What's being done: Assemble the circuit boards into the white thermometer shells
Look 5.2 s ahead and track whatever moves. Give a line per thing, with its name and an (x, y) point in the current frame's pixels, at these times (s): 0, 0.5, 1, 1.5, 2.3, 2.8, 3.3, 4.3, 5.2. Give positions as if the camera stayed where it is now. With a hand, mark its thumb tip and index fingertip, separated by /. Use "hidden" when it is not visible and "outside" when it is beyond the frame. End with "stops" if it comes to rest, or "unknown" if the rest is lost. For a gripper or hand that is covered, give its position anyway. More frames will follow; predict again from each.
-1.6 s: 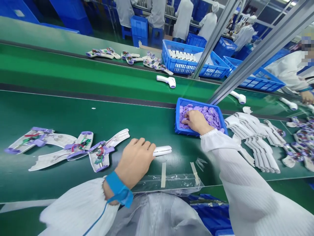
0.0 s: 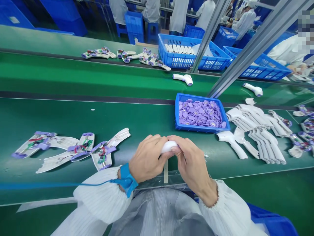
white thermometer body: (168, 147) (163, 162) (150, 159) (138, 86) stops
shell half with circuit board: (106, 151) (106, 151) (106, 151) (102, 158) (151, 151) (163, 140) (177, 149) (172, 155) (163, 159)
white shell cover: (231, 142) (231, 142) (231, 142) (231, 142) (231, 142) (231, 142) (229, 144) (167, 154) (164, 158)
left hand: (175, 151)/(168, 150) (159, 139)/(154, 154) (154, 131)/(153, 146) unknown
right hand: (175, 148)/(168, 140) (164, 160)/(165, 158) (156, 163)/(158, 166) (116, 150)/(115, 137) (160, 149)/(155, 144) (203, 155)/(206, 157) (232, 148)/(237, 149) (165, 141)/(168, 150) (171, 133)/(172, 149)

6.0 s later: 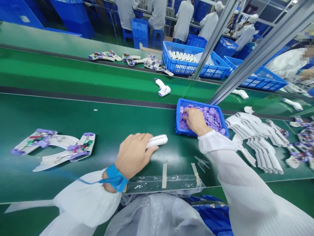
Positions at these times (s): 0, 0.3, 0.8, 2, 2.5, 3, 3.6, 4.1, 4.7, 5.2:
shell half with circuit board: (155, 141) (157, 142) (163, 144) (151, 155) (109, 84) stops
shell half with circuit board: (75, 150) (75, 150) (75, 150) (75, 150) (77, 154) (125, 137) (163, 155) (166, 160) (172, 159) (158, 146)
purple end cap: hidden (181, 129) (176, 143) hidden hidden hidden hidden hidden hidden hidden
left hand: (157, 145)/(154, 141) (163, 144)/(162, 138) (167, 150)/(169, 136) (151, 131)/(147, 146) (57, 81)/(67, 94) (99, 155)/(93, 141) (170, 158)/(170, 154) (178, 164)/(176, 164) (178, 166)/(175, 164) (164, 142)/(162, 144)
right hand: (186, 117)/(183, 114) (183, 126)/(181, 128) (179, 141)/(174, 139) (150, 162)/(151, 165) (91, 151)/(90, 145) (116, 139)/(121, 142) (175, 152)/(167, 145) (178, 160)/(167, 155) (190, 159)/(186, 165) (240, 149)/(244, 147)

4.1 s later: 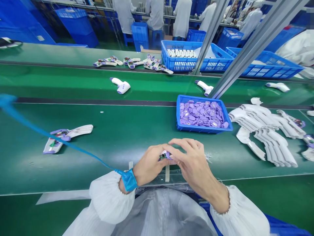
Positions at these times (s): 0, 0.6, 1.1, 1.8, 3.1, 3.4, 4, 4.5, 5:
shell half with circuit board: (167, 155) (173, 154) (162, 141) (172, 149) (176, 150) (155, 148) (150, 148) (171, 147) (177, 147)
white shell cover: (249, 142) (249, 142) (247, 136) (171, 157) (167, 150) hidden hidden hidden hidden
purple end cap: hidden hidden hidden hidden hidden hidden (197, 112) (182, 138) hidden
left hand: (177, 158)/(175, 158) (177, 160)/(175, 158) (163, 138)/(163, 140) (166, 140)/(174, 148) (176, 154)/(172, 151) (155, 153)/(151, 147) (154, 138)/(155, 145) (179, 148)/(178, 142) (181, 153)/(178, 148)
right hand: (176, 154)/(166, 149) (188, 152)/(185, 159) (246, 142)/(251, 140) (188, 158)/(181, 146) (175, 129)/(171, 145) (185, 117)/(185, 121) (197, 110)/(194, 111) (185, 139)/(180, 135) (187, 147)/(181, 143)

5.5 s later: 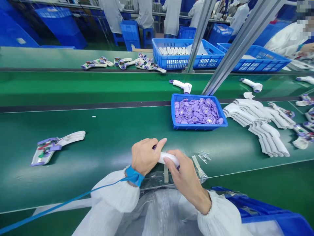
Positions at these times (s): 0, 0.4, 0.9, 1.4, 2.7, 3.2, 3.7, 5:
shell half with circuit board: (166, 157) (155, 158) (130, 124) (148, 81) stops
shell half with circuit board: (53, 146) (53, 146) (53, 146) hidden (163, 138) (166, 144) (168, 149) (167, 155)
stack of white shell covers: (269, 138) (269, 138) (269, 138) (269, 138) (269, 138) (265, 132) (251, 137) (250, 145)
left hand: (161, 142)/(157, 149) (154, 131)/(150, 146) (123, 108)/(116, 114) unknown
right hand: (169, 155)/(167, 156) (154, 161)/(156, 161) (173, 153)/(173, 141) (175, 163)/(174, 156) (191, 149)/(189, 154) (272, 131)/(282, 134) (252, 141)/(258, 138) (170, 131)/(172, 147)

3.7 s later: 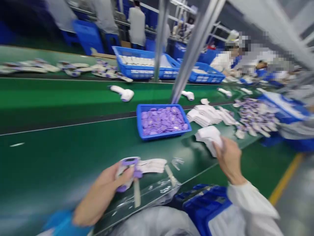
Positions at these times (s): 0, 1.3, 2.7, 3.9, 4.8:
shell half with circuit board: (136, 170) (133, 179) (109, 161) (96, 187) (139, 170)
stack of white shell covers: (210, 138) (211, 146) stops
purple end cap: hidden hidden (127, 219) hidden (144, 171)
left hand: (135, 168)/(139, 165) (141, 183)/(136, 178) (117, 158)/(111, 161) (107, 173)/(105, 172) (143, 176)/(143, 165)
right hand: (211, 142)/(215, 138) (131, 151)/(137, 169) (150, 164)/(147, 162) (134, 224)/(127, 222) (150, 170)/(143, 162)

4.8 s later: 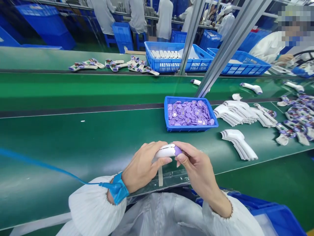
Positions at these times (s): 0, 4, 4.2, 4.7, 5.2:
shell half with circuit board: hidden (274, 103) (274, 103) (275, 106) (286, 120)
shell half with circuit board: hidden outside outside outside (306, 118)
left hand: (170, 157)/(170, 148) (264, 85)/(250, 91) (266, 92)/(264, 93) (266, 103)/(266, 102) (283, 119)/(281, 116)
right hand: (178, 153)/(172, 145) (277, 112)/(276, 113) (303, 125)/(313, 123) (310, 131)/(309, 127) (289, 116)/(298, 121)

